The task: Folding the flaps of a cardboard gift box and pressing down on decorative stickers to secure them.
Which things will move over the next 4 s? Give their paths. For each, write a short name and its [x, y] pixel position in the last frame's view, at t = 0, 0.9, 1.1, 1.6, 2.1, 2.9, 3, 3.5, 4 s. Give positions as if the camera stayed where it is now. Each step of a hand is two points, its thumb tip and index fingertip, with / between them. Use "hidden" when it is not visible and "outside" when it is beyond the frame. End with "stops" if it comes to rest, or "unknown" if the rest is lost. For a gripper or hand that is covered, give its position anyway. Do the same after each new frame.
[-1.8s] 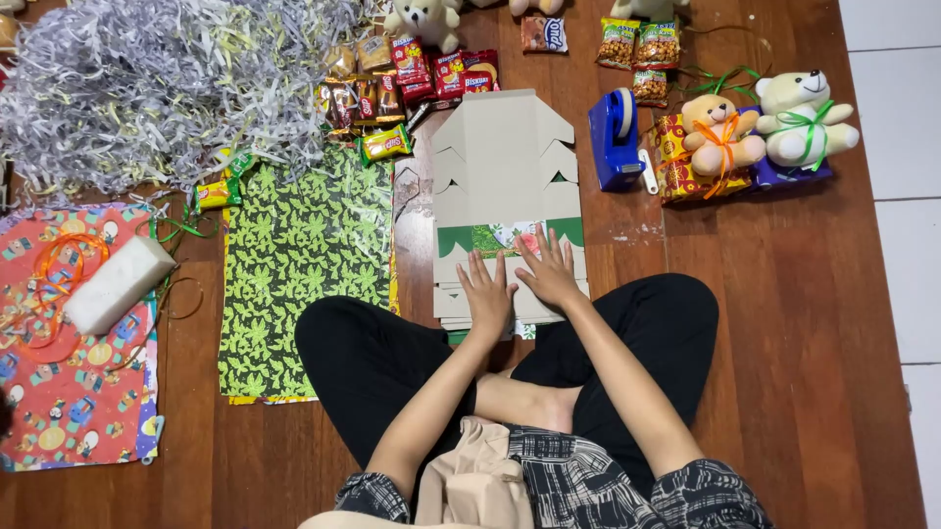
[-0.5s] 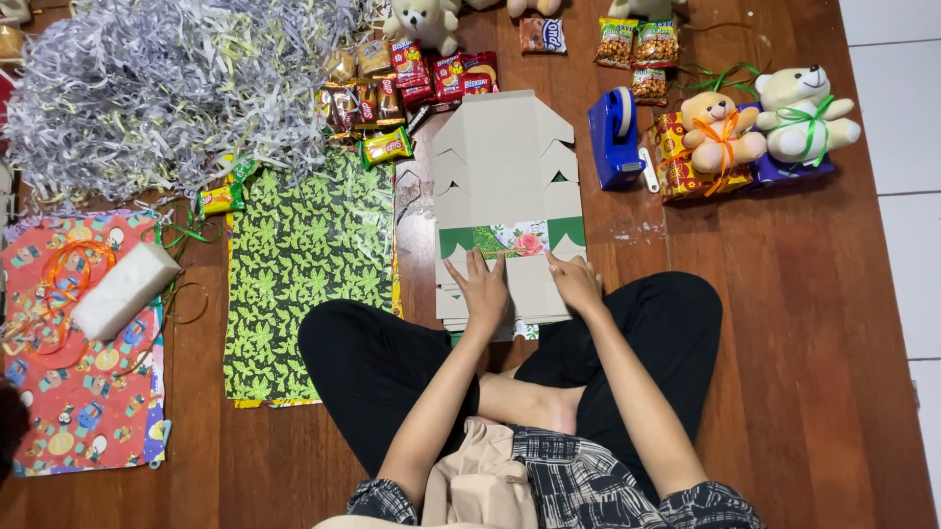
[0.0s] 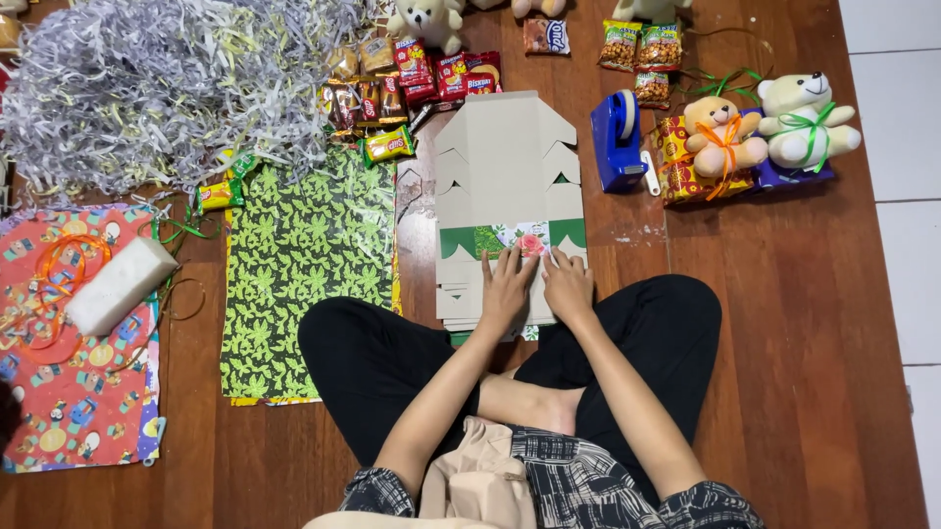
left hand: [526, 277]/[535, 253] [456, 274]/[455, 259] [474, 266]/[463, 249] [508, 269]/[498, 235] [500, 269]/[493, 244] [510, 271]/[494, 238] [509, 269]/[494, 237] [543, 280]/[535, 248] [505, 269]/[480, 244]
right hand: [545, 274]/[544, 258] [546, 272]/[545, 260] [539, 270]/[543, 256] [494, 276]/[504, 239] [480, 268]/[474, 239] [540, 243]/[558, 216] stops

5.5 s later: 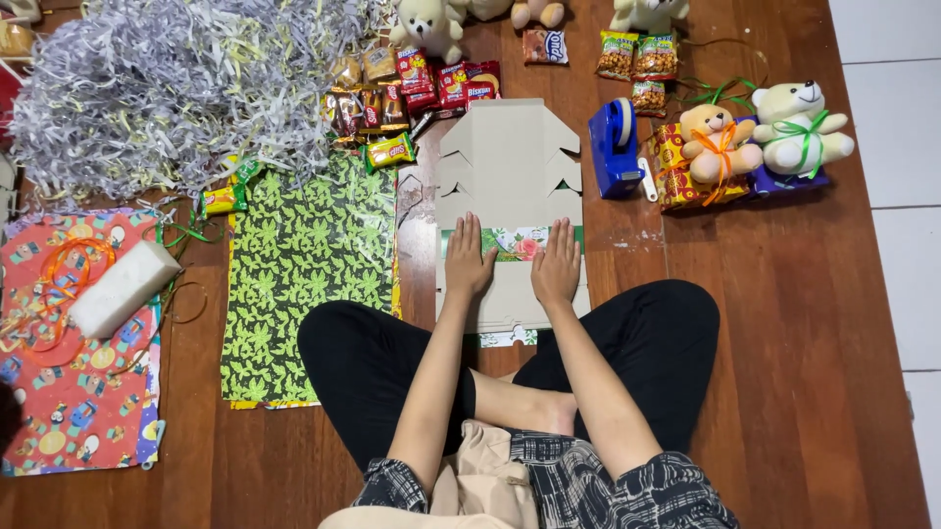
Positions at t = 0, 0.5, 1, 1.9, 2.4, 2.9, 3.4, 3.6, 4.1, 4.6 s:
left hand: [498, 248]/[476, 217] [496, 251]/[476, 219] [500, 255]/[476, 219] [499, 253]/[477, 217] [499, 252]/[475, 217] [535, 262]/[478, 216] [513, 261]/[464, 227] [508, 256]/[464, 231] [492, 260]/[459, 221] [492, 261]/[472, 221]
right hand: [540, 250]/[556, 220] [487, 277]/[486, 247] [511, 261]/[506, 239] [533, 256]/[546, 225] [544, 254]/[548, 226] [545, 255]/[548, 227] [547, 253]/[548, 227] [546, 252]/[546, 226] [547, 255]/[549, 228] [498, 267]/[499, 240]

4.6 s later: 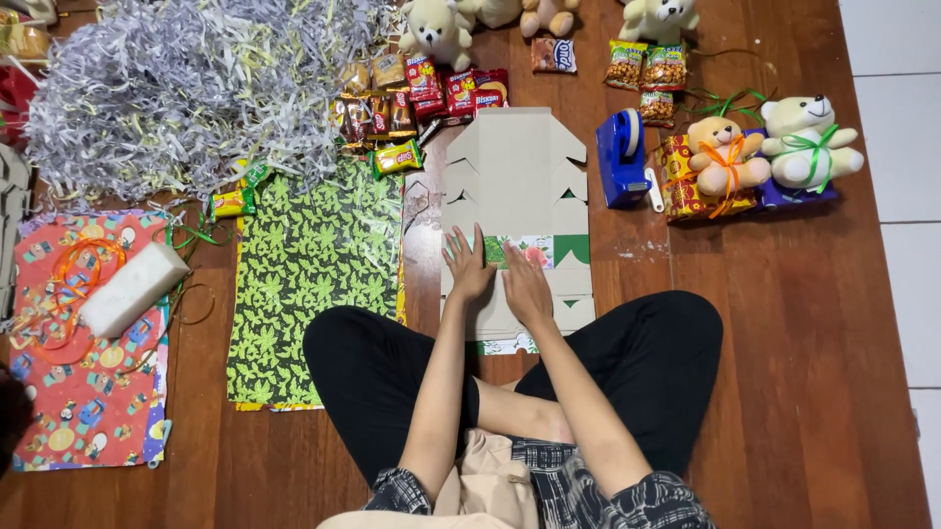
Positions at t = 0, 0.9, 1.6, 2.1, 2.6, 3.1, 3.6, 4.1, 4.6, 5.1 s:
left hand: [496, 262]/[477, 223] [534, 267]/[511, 223] [476, 264]/[446, 220] [487, 264]/[445, 224] [489, 267]/[445, 225] [488, 268]/[444, 225] [488, 270]/[445, 225] [487, 269]/[445, 225] [511, 268]/[480, 212] [495, 266]/[436, 225]
right hand: [502, 268]/[503, 242] [553, 254]/[566, 234] [554, 254]/[566, 234] [554, 254]/[565, 233] [496, 270]/[507, 270] [487, 272]/[494, 271] [497, 271]/[503, 268] [555, 273]/[560, 266] [548, 267]/[553, 261] [550, 265]/[554, 258]

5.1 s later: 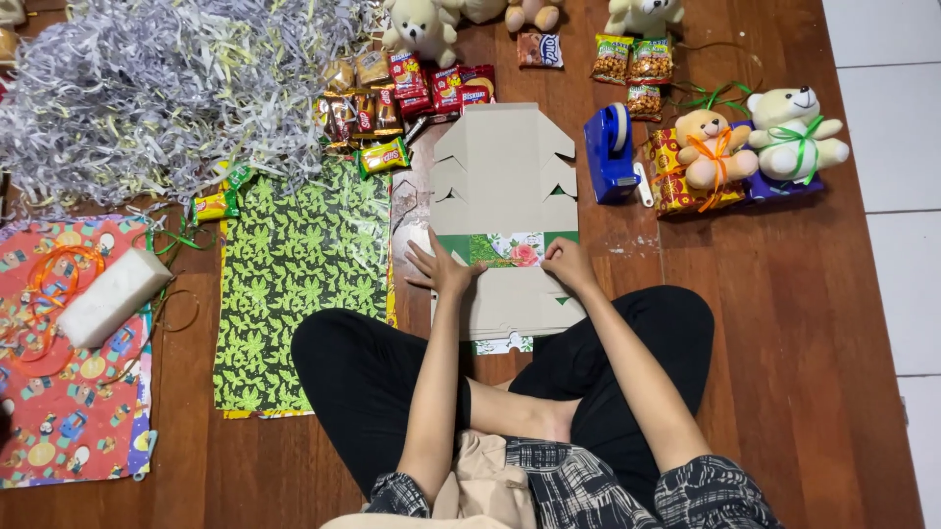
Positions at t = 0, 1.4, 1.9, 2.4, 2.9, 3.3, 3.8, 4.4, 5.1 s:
left hand: [487, 267]/[428, 227] [489, 262]/[476, 233] [490, 260]/[476, 232] [538, 277]/[540, 250] [480, 249]/[462, 226] [503, 254]/[487, 220] [501, 279]/[486, 239] [479, 271]/[469, 238] [479, 261]/[488, 260]
right hand: [543, 266]/[547, 258] [486, 273]/[475, 248] [545, 248]/[549, 222] [543, 248]/[549, 222] [544, 247]/[549, 222] [537, 252]/[545, 226] [520, 279]/[529, 234] [538, 270]/[535, 233] [556, 265]/[547, 249]

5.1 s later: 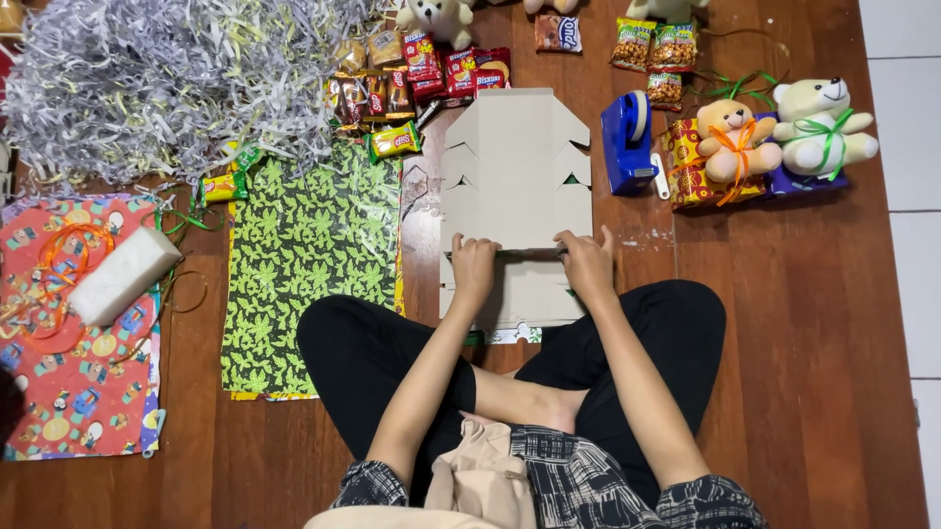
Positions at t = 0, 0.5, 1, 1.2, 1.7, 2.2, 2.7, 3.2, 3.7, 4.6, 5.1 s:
left hand: [489, 252]/[499, 252] [521, 270]/[533, 258] [518, 258]/[531, 241] [515, 265]/[534, 243] [544, 294]/[548, 259] [543, 289]/[549, 263] [527, 264]/[534, 242] [526, 267]/[533, 243] [532, 269]/[551, 256] [536, 276]/[537, 238] [537, 273]/[541, 250]
right hand: [567, 259]/[558, 242] [581, 257]/[595, 248] [574, 261]/[593, 232] [571, 260]/[580, 253] [565, 257]/[570, 257] [572, 258]/[567, 260] [553, 268]/[556, 263] [546, 268]/[552, 265] [558, 245]/[565, 249] [553, 255]/[560, 257] [550, 289]/[558, 284]

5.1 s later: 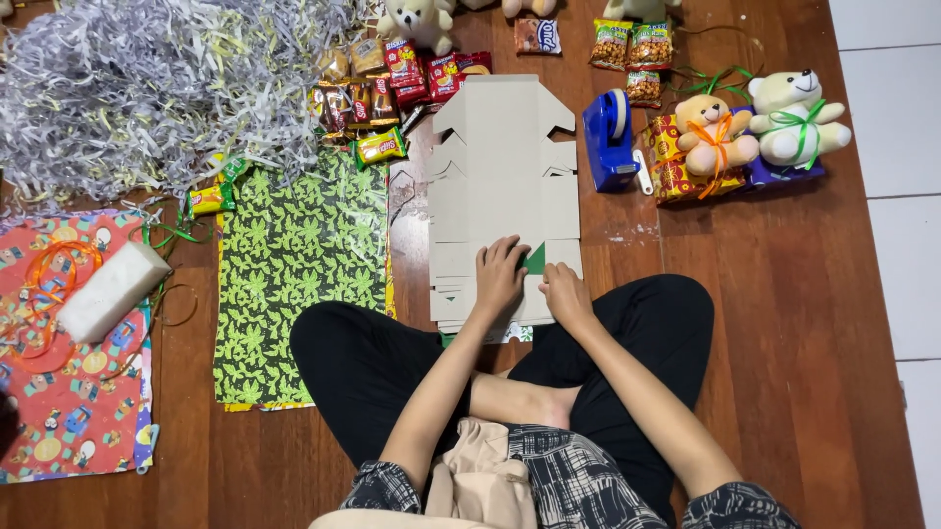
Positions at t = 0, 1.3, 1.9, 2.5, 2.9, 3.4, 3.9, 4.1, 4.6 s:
left hand: [527, 271]/[530, 248] [537, 300]/[537, 272] [545, 304]/[537, 274] stops
right hand: [540, 285]/[548, 281] [546, 286]/[541, 270] [546, 271]/[542, 259] [548, 257]/[543, 266] [549, 259]/[542, 260] [556, 255]/[541, 247] [550, 258]/[540, 244] [555, 261]/[539, 254] [553, 269]/[540, 267]

